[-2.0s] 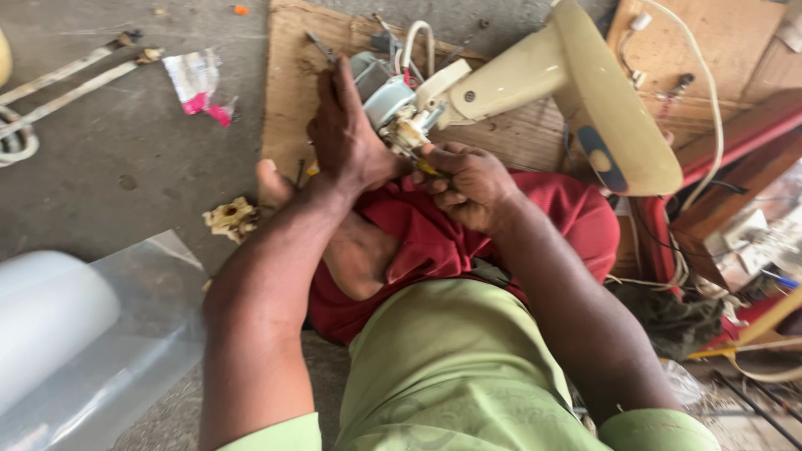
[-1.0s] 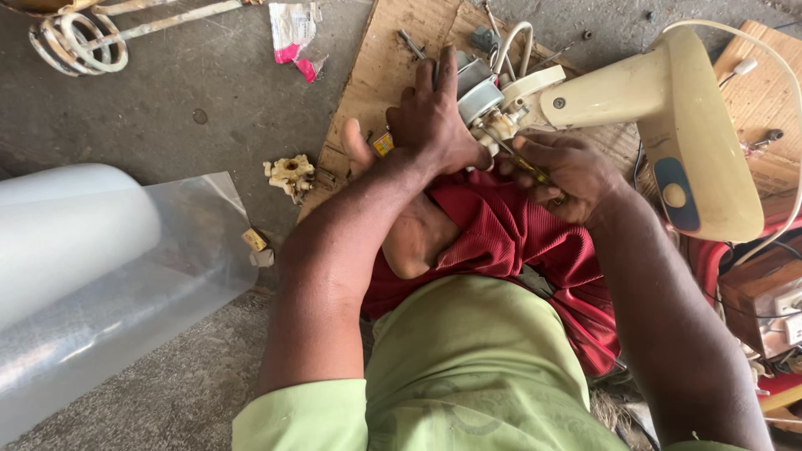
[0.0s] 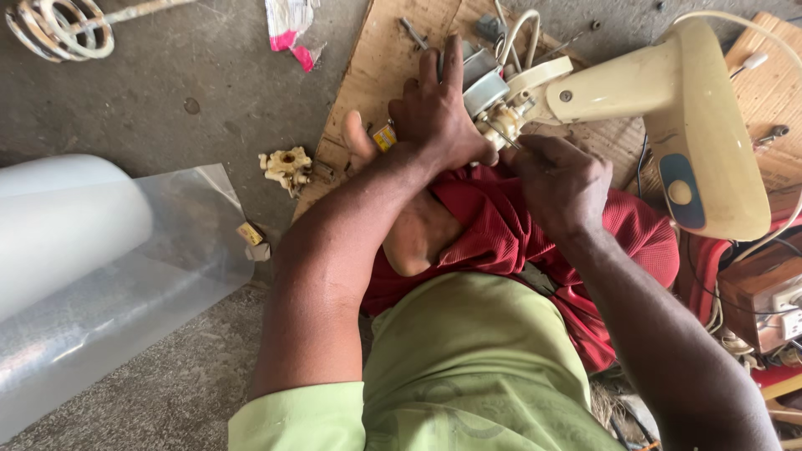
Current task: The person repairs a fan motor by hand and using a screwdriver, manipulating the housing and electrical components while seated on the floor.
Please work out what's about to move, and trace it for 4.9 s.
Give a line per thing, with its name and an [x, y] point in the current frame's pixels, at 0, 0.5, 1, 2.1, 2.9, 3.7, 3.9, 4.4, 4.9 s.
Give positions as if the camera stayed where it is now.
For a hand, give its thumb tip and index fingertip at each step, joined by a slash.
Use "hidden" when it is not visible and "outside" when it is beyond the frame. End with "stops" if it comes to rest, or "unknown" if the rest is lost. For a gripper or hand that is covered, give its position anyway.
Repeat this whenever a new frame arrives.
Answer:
grey fan motor with white gearbox: [484, 91] [486, 96] [482, 102] [478, 98] [484, 94] [477, 108] [483, 102] [483, 95] [491, 95]
cream fan stand with cord: [683, 109] [683, 109] [683, 109] [683, 109] [683, 109] [683, 109] [683, 109] [683, 109] [677, 137]
yellow-handled screwdriver: [513, 145] [526, 172] [520, 172] [503, 163] [520, 180] [494, 169] [498, 165] [567, 202] [546, 184]
left hand: [486, 155]/[449, 38] [489, 149]/[452, 38] [505, 146]/[452, 37] [488, 145]/[449, 35] [500, 149]/[456, 31] [486, 166]/[452, 41] [491, 155]/[458, 30] [489, 161]/[457, 28] [503, 157]/[447, 35]
right hand: [515, 150]/[523, 142] [509, 148]/[499, 169] [510, 144]/[495, 155] [502, 168]/[507, 162] [512, 146]/[508, 151] [505, 167]/[498, 159] [508, 169]/[502, 156] [547, 159]/[540, 155] [567, 120]/[522, 138]

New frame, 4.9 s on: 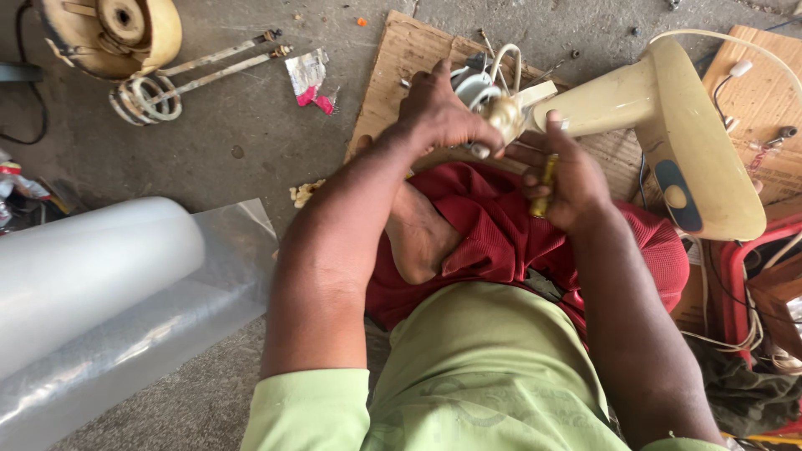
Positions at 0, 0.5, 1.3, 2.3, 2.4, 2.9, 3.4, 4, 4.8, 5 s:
grey fan motor with white gearbox: [484, 103] [488, 94] [502, 97] [473, 130] [478, 130] [472, 121] [478, 118] [485, 122] [491, 111] [495, 117]
cream fan stand with cord: [670, 119] [678, 129] [682, 128] [680, 136] [689, 138] [689, 119] [706, 105] [714, 112] [732, 78] [735, 87]
yellow-handled screwdriver: [546, 178] [549, 188] [537, 180] [508, 150] [528, 159] outside outside outside hidden hidden
red plastic tray of parts: [764, 282] [764, 282] [764, 282] [764, 282] [764, 282] [764, 282] [764, 282] outside outside outside
left hand: [499, 155]/[442, 59] [496, 79]/[489, 97] [521, 144]/[477, 53] [474, 82]/[460, 76] [475, 86]/[460, 76] [493, 102]/[452, 75] [492, 99]/[454, 72] [496, 105]/[459, 80] stops
right hand: [556, 116]/[519, 139] [556, 138]/[520, 148] [538, 126]/[505, 135] [471, 178]/[494, 150] [496, 174]/[510, 165] outside [757, 262]/[732, 268] outside outside outside

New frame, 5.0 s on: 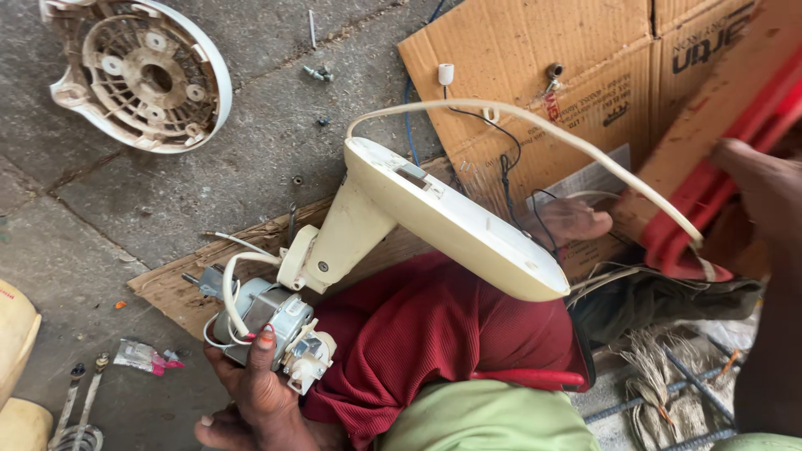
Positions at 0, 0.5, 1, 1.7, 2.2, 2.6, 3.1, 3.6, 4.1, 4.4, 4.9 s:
grey fan motor with white gearbox: [276, 323] [272, 326] [265, 332] [247, 329] [252, 331] [250, 332] [260, 334] [253, 336] [254, 332] [271, 321] [257, 315]
cream fan stand with cord: [420, 215] [420, 230] [425, 223] [416, 221] [419, 223] [411, 220] [422, 229] [419, 227] [419, 218] [429, 217] [371, 189]
yellow-handled screwdriver: hidden hidden hidden [597, 204] [595, 224] [650, 110] [694, 17] [735, 51] [697, 47] [729, 161] [688, 305]
red plastic tray of parts: [739, 188] [688, 138] stops
printed brown cardboard sheet: [545, 98] [545, 98] [524, 103] [560, 124] [572, 126] [546, 124] [587, 115] [595, 138] [558, 121] [553, 82] [553, 82]
left hand: [265, 333]/[222, 314] [263, 342]/[224, 319] [261, 342]/[220, 321] [251, 342]/[203, 318] [255, 343]/[210, 321] [257, 345]/[217, 325] [262, 346]/[221, 324] [256, 352]/[215, 327] [259, 342]/[217, 318] [273, 330]/[232, 300] [255, 313]/[226, 291]
right hand: [711, 145]/[716, 126] [639, 151]/[663, 144] [386, 14]/outside [547, 201]/[550, 186] [544, 206]/[543, 190] [596, 86]/[633, 89] outside [667, 19]/[689, 23] [652, 20]/[665, 26] [658, 19]/[663, 26] [740, 241]/[733, 248]

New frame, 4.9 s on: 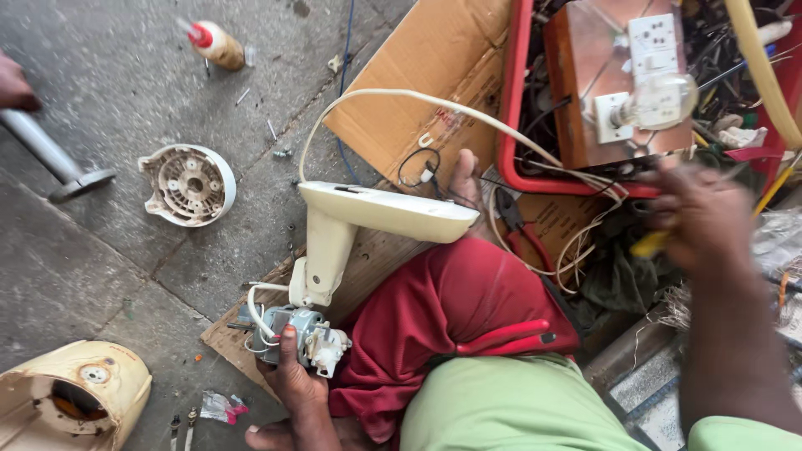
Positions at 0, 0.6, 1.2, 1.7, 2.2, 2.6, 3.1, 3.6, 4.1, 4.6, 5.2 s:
grey fan motor with white gearbox: [294, 338] [305, 345] [300, 348] [300, 346] [302, 323] [304, 323] [306, 308] [309, 304] stops
cream fan stand with cord: [363, 222] [364, 231] [356, 230] [355, 234] [359, 221] [350, 221] [353, 212] [354, 209] stops
yellow-handled screwdriver: [657, 238] [608, 205] [722, 162] [478, 109] outside outside [594, 23] [583, 50] hidden hidden hidden
wooden socket box with light bulb: [620, 81] [630, 82] [744, 46] outside outside outside hidden hidden hidden hidden hidden
left hand: [290, 334]/[270, 325] [297, 337]/[277, 331] [291, 341]/[277, 330] [289, 341]/[279, 329] [293, 319]/[281, 312] [289, 320]/[281, 314] [294, 302]/[282, 300] [306, 296]/[286, 292] [309, 291]/[283, 296] stops
right hand: [670, 167]/[671, 176] [629, 131]/[619, 138] outside/[782, 62] [482, 23]/[478, 36] outside [517, 114]/[515, 93] [593, 47]/[600, 37] [554, 58]/[554, 48] [567, 126]/[545, 122] [538, 96]/[539, 90] [635, 44]/[629, 36]

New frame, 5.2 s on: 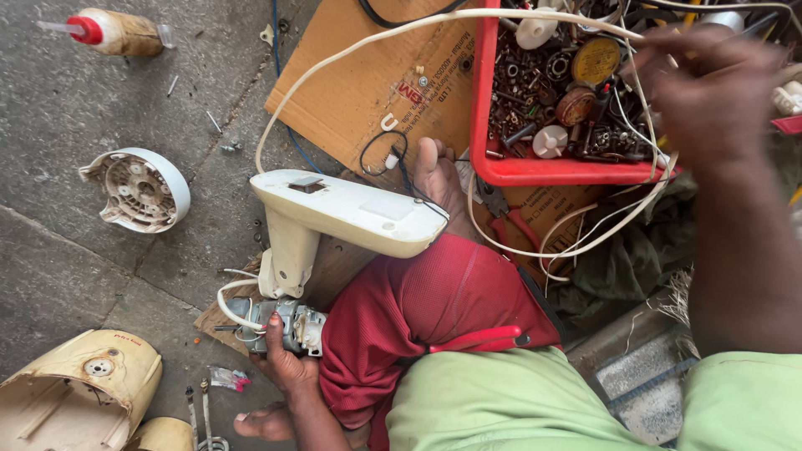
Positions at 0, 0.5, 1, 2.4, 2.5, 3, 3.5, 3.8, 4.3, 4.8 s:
yellow-handled screwdriver: hidden [555, 135] [571, 91] [663, 116] [666, 119] [658, 148] [666, 150] [676, 131] [666, 130] [652, 135]
right hand: [653, 68]/[647, 57] [562, 153]/[535, 141] [564, 93]/[557, 81] [629, 154]/[631, 111] [629, 155]/[627, 120] [638, 164]/[635, 142] [637, 162]/[646, 144] [638, 135]/[646, 112] [633, 140]/[637, 115] [623, 142]/[630, 115]

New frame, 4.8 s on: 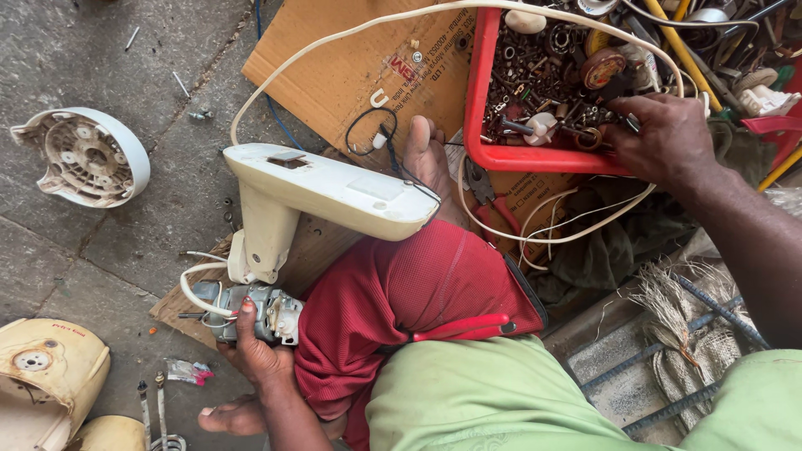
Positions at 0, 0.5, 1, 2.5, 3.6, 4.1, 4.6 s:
yellow-handled screwdriver: [633, 124] [660, 160] [622, 163] [595, 166] [605, 152] [639, 146] [680, 139]
clump of screws and metal scraps: [594, 123] [601, 102] [623, 82] [559, 72] [552, 56] stops
right hand: [604, 131]/[612, 104] [625, 106]/[628, 87] [663, 96]/[655, 102] [618, 81]/[609, 86] [604, 78]/[616, 54] [567, 73]/[576, 68] [712, 58]/[718, 43]

